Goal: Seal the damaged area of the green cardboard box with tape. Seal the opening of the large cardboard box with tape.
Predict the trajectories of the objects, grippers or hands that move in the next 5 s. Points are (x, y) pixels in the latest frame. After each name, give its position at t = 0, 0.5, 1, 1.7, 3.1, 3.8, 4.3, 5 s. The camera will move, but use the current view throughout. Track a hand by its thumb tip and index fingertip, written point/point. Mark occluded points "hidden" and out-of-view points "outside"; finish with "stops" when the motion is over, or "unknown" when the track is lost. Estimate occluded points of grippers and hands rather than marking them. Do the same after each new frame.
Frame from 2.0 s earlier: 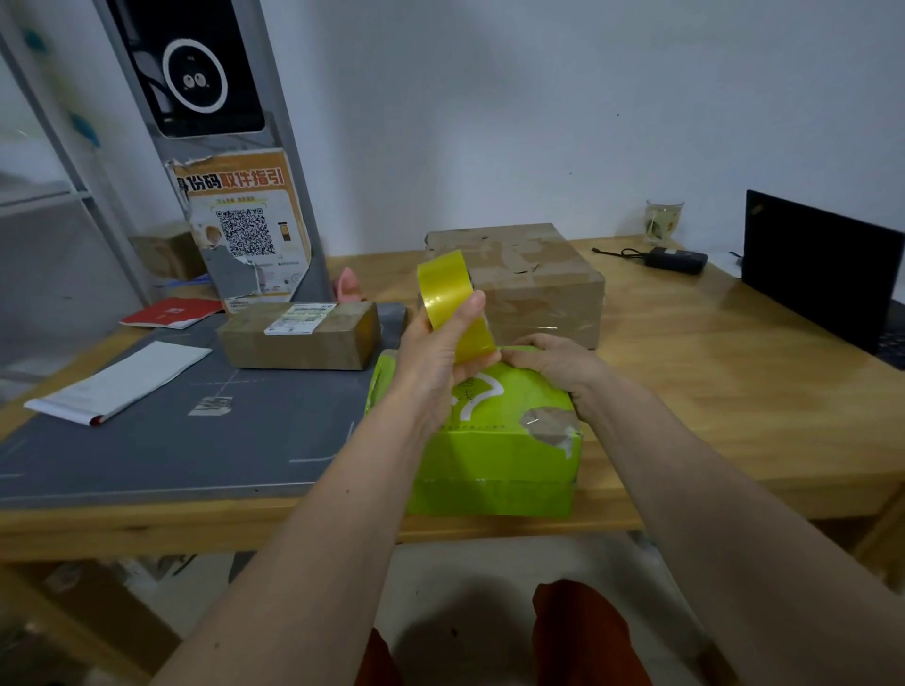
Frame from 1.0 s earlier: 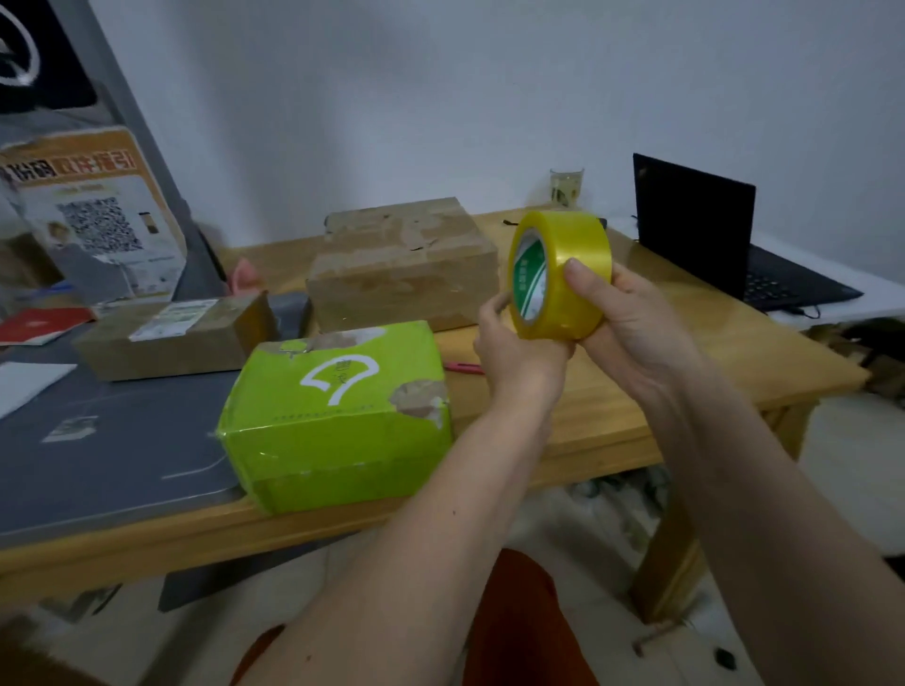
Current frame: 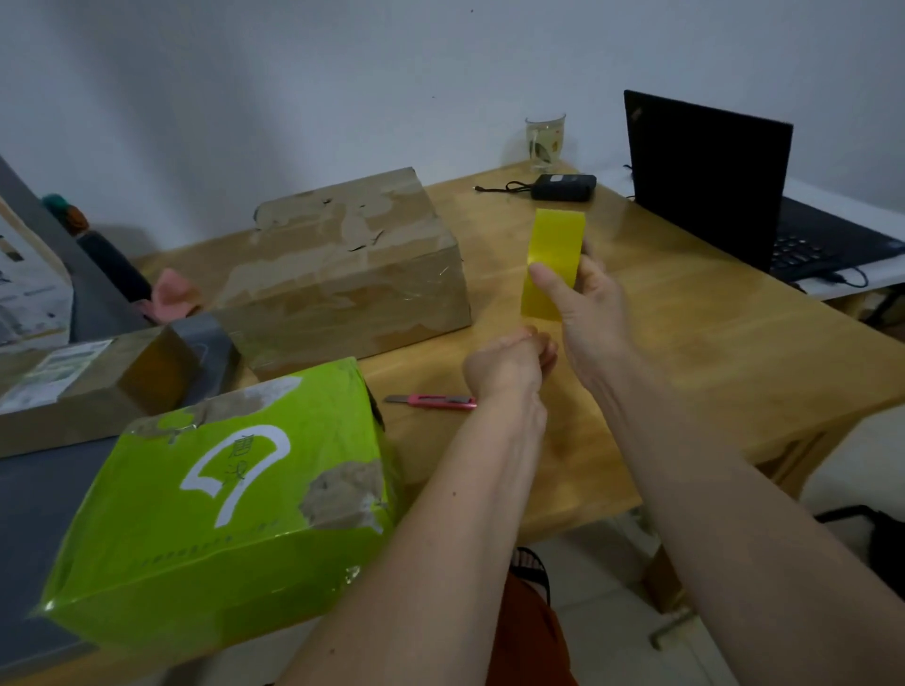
yellow tape roll: (554, 263) (550, 288) (553, 299) stops
green cardboard box: (226, 502) (226, 502) (226, 502) (241, 514) outside outside outside outside
pink utility knife: (437, 402) (437, 402) (437, 402) (437, 402) (437, 402) (437, 402) (437, 402) (392, 435)
small brown box with white label: (85, 389) (85, 389) (85, 389) (85, 389) (85, 389) (85, 389) (33, 375) (33, 376)
left hand: (546, 343)/(543, 333) (549, 360)/(549, 347) (555, 343)/(549, 339) (88, 456)/(161, 469) outside (56, 476)/(97, 492) (109, 467)/(95, 413) (305, 432)/(318, 401)
right hand: (531, 260)/(536, 254) (534, 342)/(539, 310) (562, 356)/(581, 318) (293, 369)/(318, 365) (12, 443)/(73, 412) (133, 419)/(122, 432) (45, 364)/(77, 364) (452, 404)/(436, 386)

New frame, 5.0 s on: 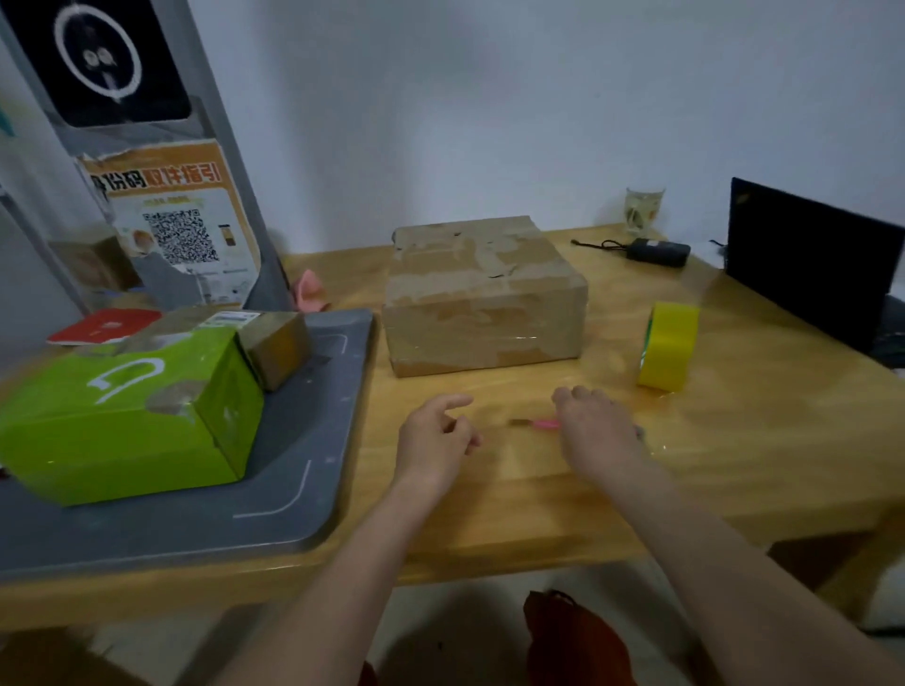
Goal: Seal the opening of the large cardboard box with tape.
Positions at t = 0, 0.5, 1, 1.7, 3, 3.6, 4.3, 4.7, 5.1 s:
large brown cardboard box: (484, 294) (484, 294) (484, 294) (482, 291) (422, 357) (415, 355) stops
pink utility knife: (554, 424) (614, 332) (655, 419) (697, 437) stops
left hand: (459, 416)/(471, 393) (454, 426)/(456, 409) (524, 432)/(534, 423) (396, 319)/(358, 320) (292, 367)/(267, 352) (520, 359)/(489, 320) (546, 374)/(538, 333) (444, 333)/(436, 334) (443, 340)/(441, 337)
right hand: (577, 417)/(559, 401) (613, 316)/(605, 305) (669, 424)/(654, 419) (572, 288)/(589, 288) (526, 366)/(561, 351) (541, 372)/(550, 354) (585, 354)/(587, 335) (478, 318)/(471, 312) (490, 313)/(469, 325)

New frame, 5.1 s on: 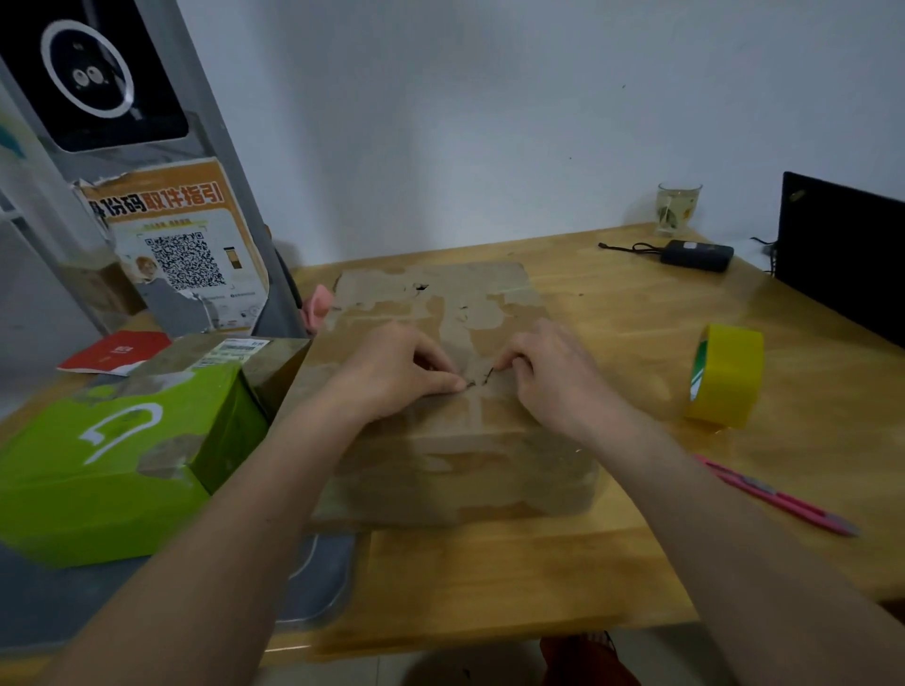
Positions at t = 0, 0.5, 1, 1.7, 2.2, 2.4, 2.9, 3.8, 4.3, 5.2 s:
left hand: (468, 382)/(465, 378) (469, 368)/(461, 380) (458, 356)/(453, 361) (463, 349)/(466, 353) (455, 336)/(454, 351) (453, 336)/(451, 351) (445, 333)/(441, 355) (459, 366)/(468, 370) (488, 388)/(476, 362) (498, 385)/(501, 355)
right hand: (521, 347)/(496, 360) (512, 353)/(497, 344) (510, 354)/(498, 359) (504, 367)/(482, 370) (475, 373)/(495, 360) (476, 372)/(492, 368) (453, 384)/(473, 382) (486, 372)/(481, 372) (526, 348)/(488, 352) (569, 337)/(550, 307)

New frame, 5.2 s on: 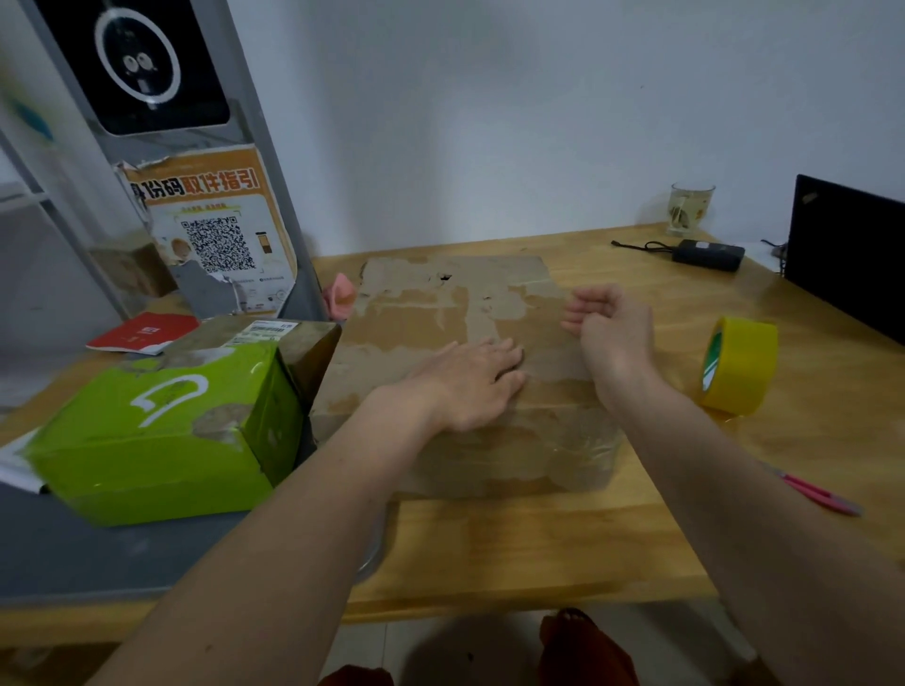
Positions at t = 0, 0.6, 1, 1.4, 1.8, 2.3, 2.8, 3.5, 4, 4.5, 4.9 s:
left hand: (526, 366)/(526, 340) (529, 386)/(541, 357) (450, 279)/(460, 297) (435, 279)/(440, 278) (426, 282)/(427, 275) (431, 280)/(429, 280) (440, 271)/(429, 269) (424, 275)/(432, 279) (426, 274)/(436, 273) stops
right hand: (593, 324)/(575, 295) (616, 331)/(607, 295) (555, 294)/(527, 286) (463, 272)/(445, 272) (437, 278)/(445, 283) (449, 275)/(446, 282) (461, 271)/(454, 269) (435, 257)/(430, 249) (447, 272)/(451, 268) (440, 260)/(440, 260) (448, 262)/(448, 264)

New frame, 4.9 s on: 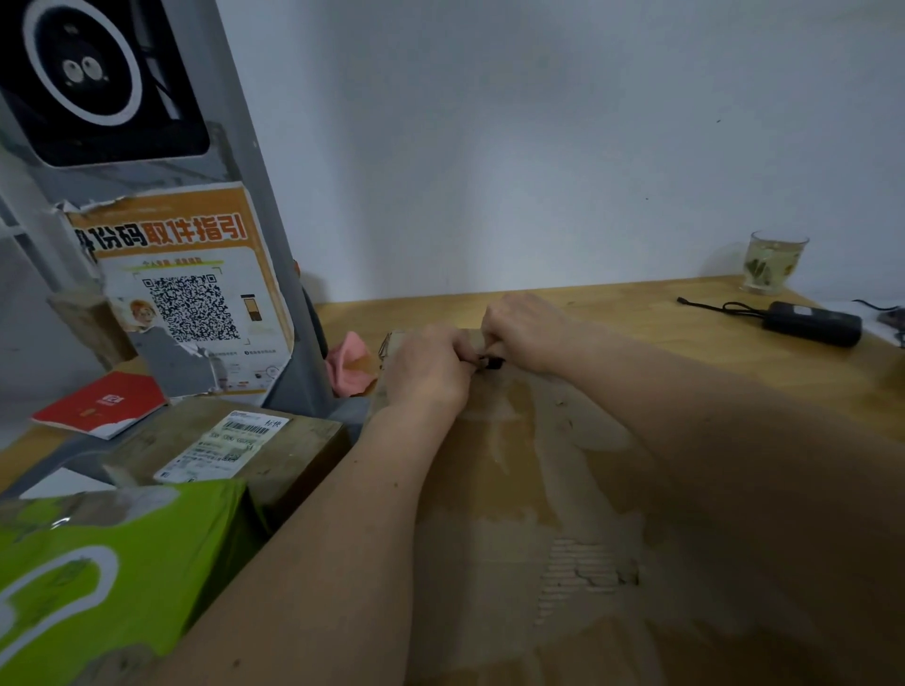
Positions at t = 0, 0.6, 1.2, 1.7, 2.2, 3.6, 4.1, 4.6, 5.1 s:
left hand: (471, 357)/(486, 364) (467, 356)/(479, 365) (464, 356)/(478, 366) (468, 355)/(473, 362) (470, 357)/(475, 361) (453, 348)/(447, 354) (471, 358)/(474, 355) (494, 369)/(491, 359) (498, 359)/(493, 367)
right hand: (497, 340)/(496, 342) (495, 337)/(492, 341) (481, 340)/(481, 335) (493, 352)/(494, 374) (500, 368)/(498, 391) (474, 363)/(486, 367) (485, 356)/(490, 360) (499, 360)/(501, 356) (523, 336)/(523, 337)

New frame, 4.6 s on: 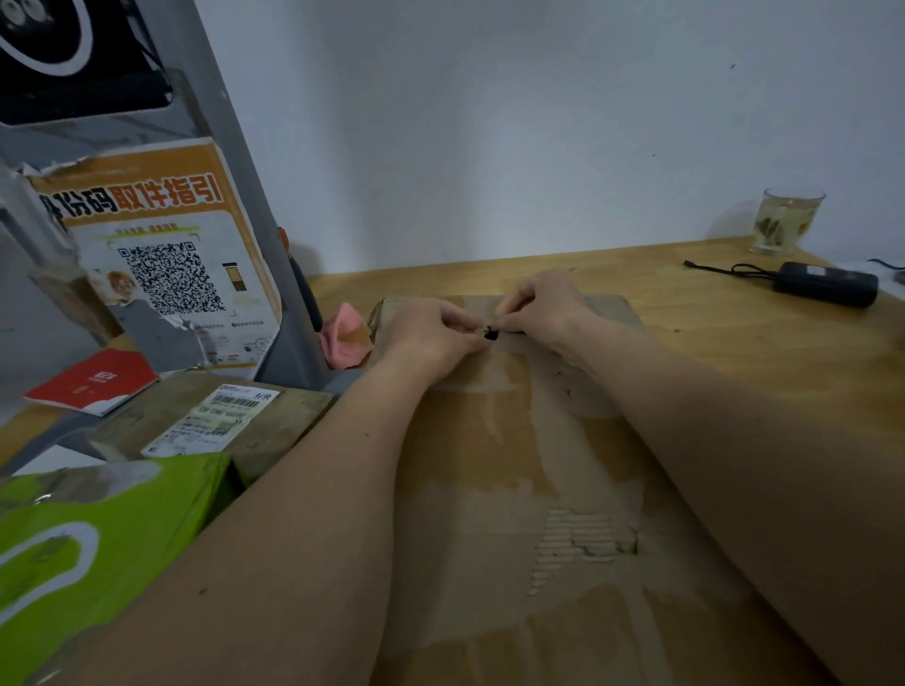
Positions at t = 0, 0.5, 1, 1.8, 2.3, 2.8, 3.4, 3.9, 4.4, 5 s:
yellow tape roll: outside outside outside outside outside (898, 466) outside outside outside (889, 435)
left hand: (491, 335)/(487, 325) (494, 325)/(490, 333) (494, 328)/(504, 348) (461, 292)/(474, 260) (627, 362)/(624, 339) outside outside outside outside outside
right hand: (497, 326)/(498, 322) (521, 301)/(521, 301) (510, 307)/(507, 315) (529, 307)/(526, 307) (787, 358)/(776, 355) outside outside unknown

